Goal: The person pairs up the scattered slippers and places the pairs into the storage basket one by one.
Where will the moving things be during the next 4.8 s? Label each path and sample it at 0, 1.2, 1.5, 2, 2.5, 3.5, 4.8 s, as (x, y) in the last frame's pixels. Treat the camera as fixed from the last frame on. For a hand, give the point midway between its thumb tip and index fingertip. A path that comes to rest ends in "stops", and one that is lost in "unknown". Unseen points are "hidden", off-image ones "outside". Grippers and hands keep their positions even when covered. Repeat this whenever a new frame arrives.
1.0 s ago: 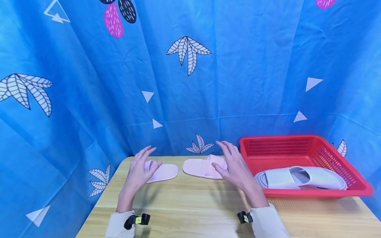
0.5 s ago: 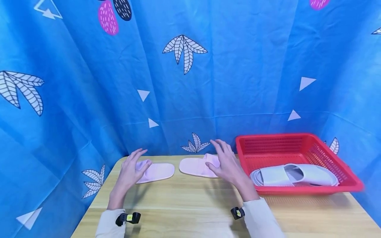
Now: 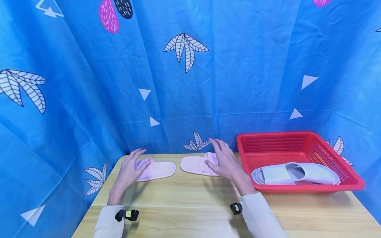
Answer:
pink slipper: (153, 170) (152, 170) (152, 170) (152, 170) (152, 170) (149, 161) (160, 145)
pink slipper: (204, 165) (204, 165) (204, 165) (204, 166) (205, 166) (211, 153) (249, 142)
left hand: (144, 157) (146, 164) (147, 168) (147, 170) (146, 170) (142, 162) (152, 148)
right hand: (205, 151) (204, 159) (204, 163) (205, 165) (205, 164) (212, 152) (256, 145)

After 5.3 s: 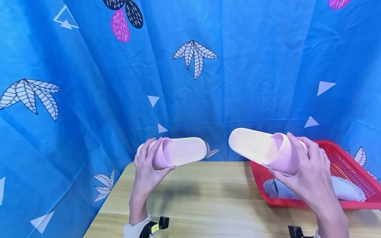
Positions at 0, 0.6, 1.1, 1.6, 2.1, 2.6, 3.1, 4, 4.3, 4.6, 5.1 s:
pink slipper: (173, 152) (181, 151) (186, 152) (189, 154) (193, 156) (198, 157) (202, 160) (205, 164) (207, 166) stops
pink slipper: (270, 151) (265, 152) (263, 154) (255, 156) (246, 158) (241, 159) (237, 162) (227, 166) (223, 169) stops
left hand: (165, 154) (175, 154) (180, 155) (184, 156) (188, 157) (192, 158) (196, 161) (201, 166) (204, 167) stops
right hand: (279, 156) (277, 159) (273, 160) (263, 161) (254, 162) (249, 164) (244, 165) (233, 169) (227, 172) (228, 174) (231, 175)

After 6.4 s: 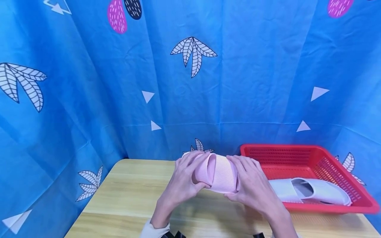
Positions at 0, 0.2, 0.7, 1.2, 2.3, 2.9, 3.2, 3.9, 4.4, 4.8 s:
pink slipper: (206, 169) (204, 168) (204, 167) (201, 165) (200, 162) (222, 158) (240, 151) (260, 149) (272, 153) (274, 161)
pink slipper: (217, 173) (215, 172) (215, 170) (212, 167) (211, 163) (234, 158) (252, 151) (272, 149) (284, 153) (284, 162)
left hand: (208, 170) (205, 169) (203, 168) (199, 166) (198, 161) (220, 157) (237, 149) (257, 145) (268, 148) (271, 156)
right hand: (224, 177) (223, 177) (237, 173) (262, 182) (281, 206) (282, 207) (283, 208) (277, 208) stops

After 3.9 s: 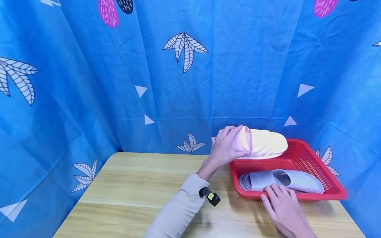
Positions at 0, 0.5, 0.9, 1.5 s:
pink slipper: (248, 143) (259, 146) (261, 154) (259, 160)
pink slipper: (258, 143) (270, 147) (270, 155) (268, 161)
left hand: (244, 139) (256, 142) (258, 150) (258, 155)

